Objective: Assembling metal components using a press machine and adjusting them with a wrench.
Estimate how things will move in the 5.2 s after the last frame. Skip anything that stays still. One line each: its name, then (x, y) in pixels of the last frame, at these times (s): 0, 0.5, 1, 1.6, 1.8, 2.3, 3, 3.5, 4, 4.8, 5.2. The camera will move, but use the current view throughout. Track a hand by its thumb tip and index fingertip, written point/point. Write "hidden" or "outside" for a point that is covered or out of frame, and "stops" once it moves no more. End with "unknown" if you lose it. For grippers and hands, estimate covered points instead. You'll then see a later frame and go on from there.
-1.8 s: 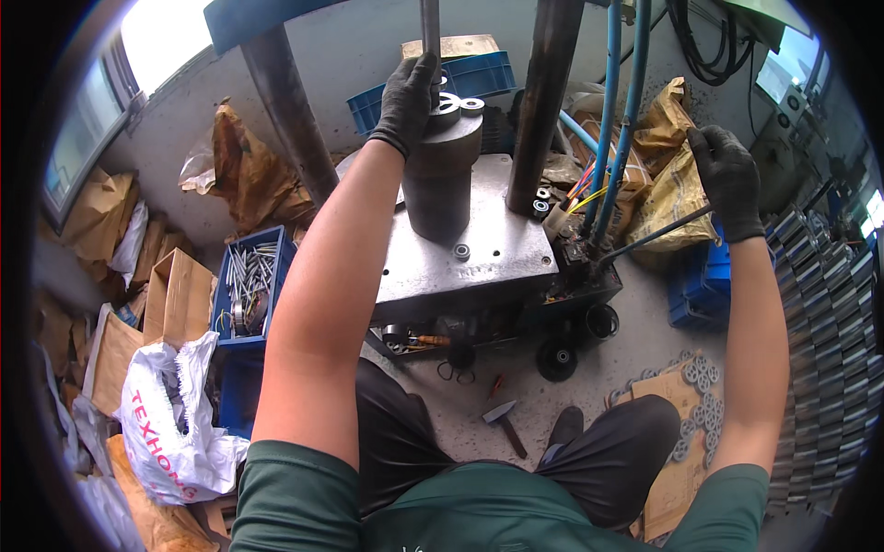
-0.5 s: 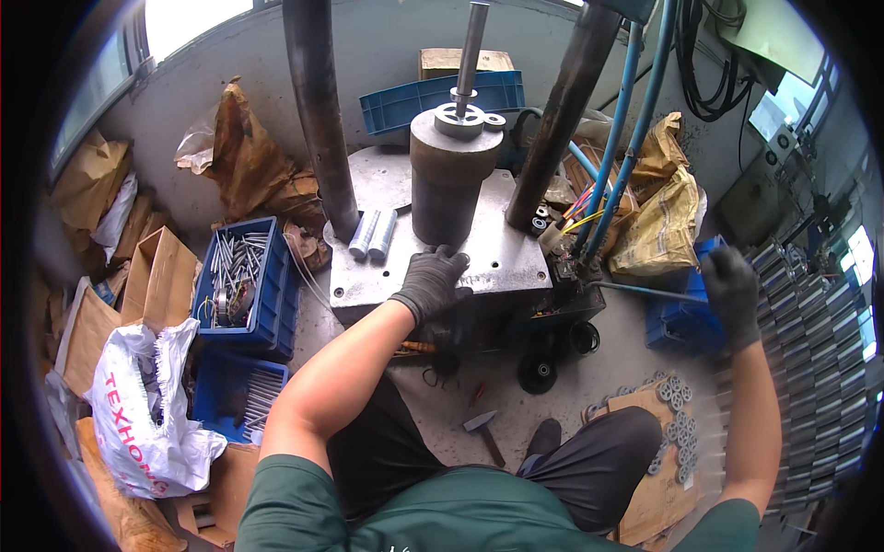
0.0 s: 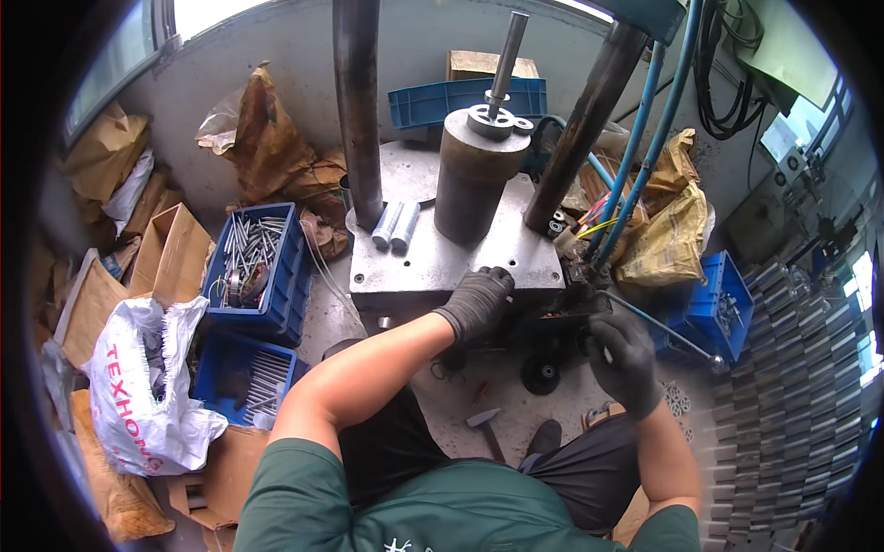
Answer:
steel shaft with gear wheel: (496, 99) (496, 99) (491, 88) (488, 92) (485, 92) (489, 89) (444, 88) (413, 118) (428, 245) (472, 270) (485, 282)
small steel bushing: hidden (533, 323) (559, 312) (553, 301) (541, 211) hidden hidden hidden (521, 174) hidden hidden
left hand: (502, 305)/(507, 290) (539, 316)/(542, 293) (501, 90)/(476, 79) (502, 110)/(495, 99) (497, 105)/(489, 96) (500, 108)/(490, 96) (473, 86)/(456, 78) (460, 109)/(440, 96) (450, 239)/(445, 230) (486, 267)/(481, 258) (501, 282)/(495, 272)
right hand: (597, 343)/(597, 329) (532, 336)/(535, 317) (551, 321)/(562, 312) (550, 308)/(556, 298) (547, 219)/(552, 210) (511, 130)/(511, 119) (502, 128)/(505, 100) (498, 133)/(498, 113) (523, 187)/(526, 176) (506, 298)/(509, 274) (525, 310)/(518, 288)

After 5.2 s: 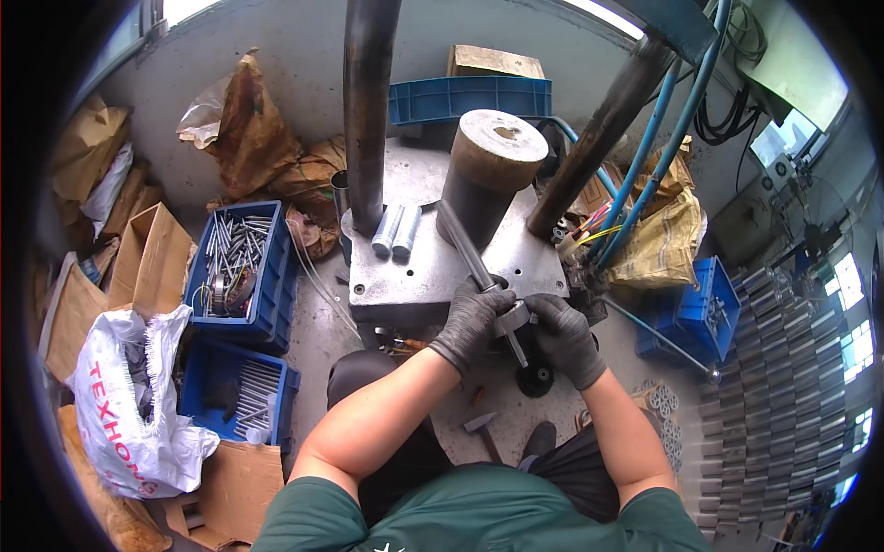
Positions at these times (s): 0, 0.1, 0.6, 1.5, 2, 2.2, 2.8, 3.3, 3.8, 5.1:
steel shaft with gear wheel: (492, 293) (500, 294) (536, 356) (494, 283) (494, 289) (490, 293) (491, 87) (488, 56) (481, 60) (512, 54)
press lever with ball knob: (660, 338) (660, 338) (660, 338) (660, 338) (660, 338) (660, 338) (660, 338) (660, 338) (660, 338) (660, 273)
left hand: (512, 295)/(504, 283) (523, 304)/(514, 288) (518, 363)/(528, 351) (518, 303)/(509, 285) (520, 310)/(511, 292) (518, 311)/(508, 292) (524, 93)/(509, 95) (507, 40)/(502, 55) (501, 51)/(498, 62) (536, 50)/(528, 57)
right hand: (534, 322)/(529, 301) (537, 326)/(529, 305) (537, 393)/(525, 396) (523, 139)/(532, 131) (547, 164)/(553, 164) (570, 287)/(570, 293) (525, 359)/(519, 336) (533, 364)/(528, 355) (656, 370)/(665, 364) (700, 215)/(699, 213)

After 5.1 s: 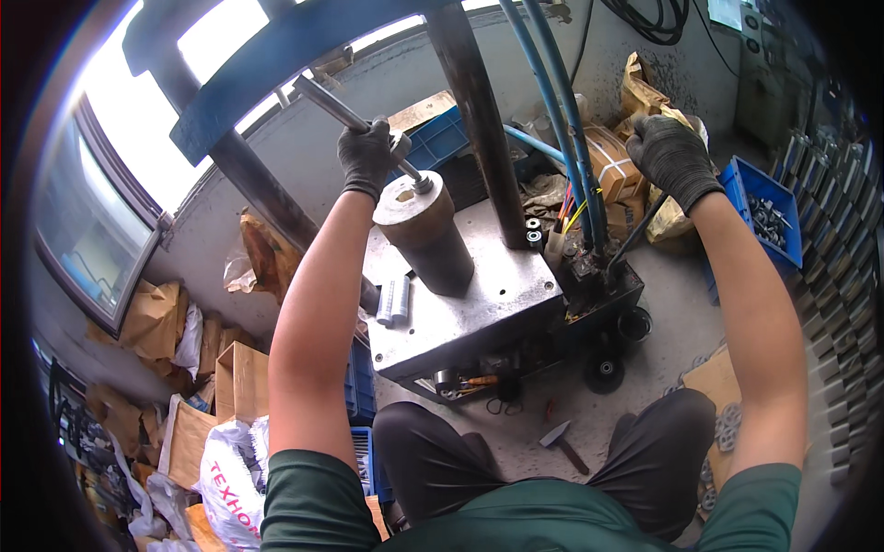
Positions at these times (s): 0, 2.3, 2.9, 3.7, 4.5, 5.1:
steel shaft with gear wheel: (369, 135) (386, 114) stops
press lever with ball knob: (641, 224) (641, 307) (649, 309) (648, 250) (647, 308) (646, 307)
left hand: (383, 117)/(383, 127) (400, 101)/(397, 118) stops
right hand: (635, 138)/(639, 135) (681, 364)/(671, 346) (683, 374)/(682, 361) (668, 177)/(661, 151) (680, 369)/(673, 350) (682, 370)/(677, 354)

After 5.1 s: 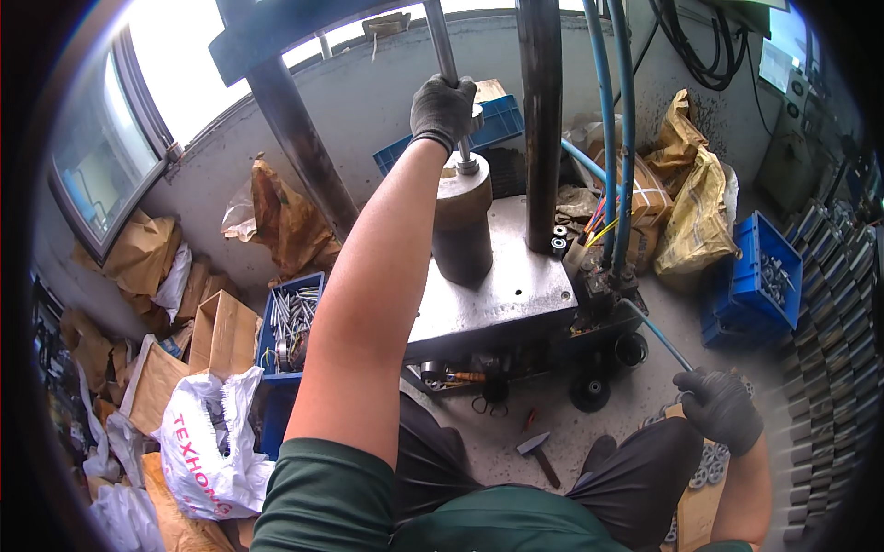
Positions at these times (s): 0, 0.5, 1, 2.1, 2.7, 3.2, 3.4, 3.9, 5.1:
steel shaft with gear wheel: (452, 86) (455, 88) (453, 87) (456, 88) (438, 120) (487, 327) (480, 314) (475, 341) (744, 528)
press lever with ball knob: (659, 335) (663, 340) (662, 337) (676, 273) (667, 261) (659, 322) (689, 326) stops
left hand: (470, 80)/(459, 92) (471, 80)/(460, 93) (471, 80)/(462, 96) (469, 82)/(459, 94) (462, 119)/(466, 120) (464, 290)/(494, 303) (468, 288)/(490, 298) (470, 316)/(486, 334) (555, 397)/(560, 389)
right hand: (685, 402)/(682, 385) (687, 404)/(681, 390) (688, 398)/(683, 384) (706, 186)/(705, 174) (687, 170)/(691, 170) (716, 305)/(718, 290) (714, 352)/(722, 335) (565, 376)/(557, 371) (744, 533)/(739, 528)

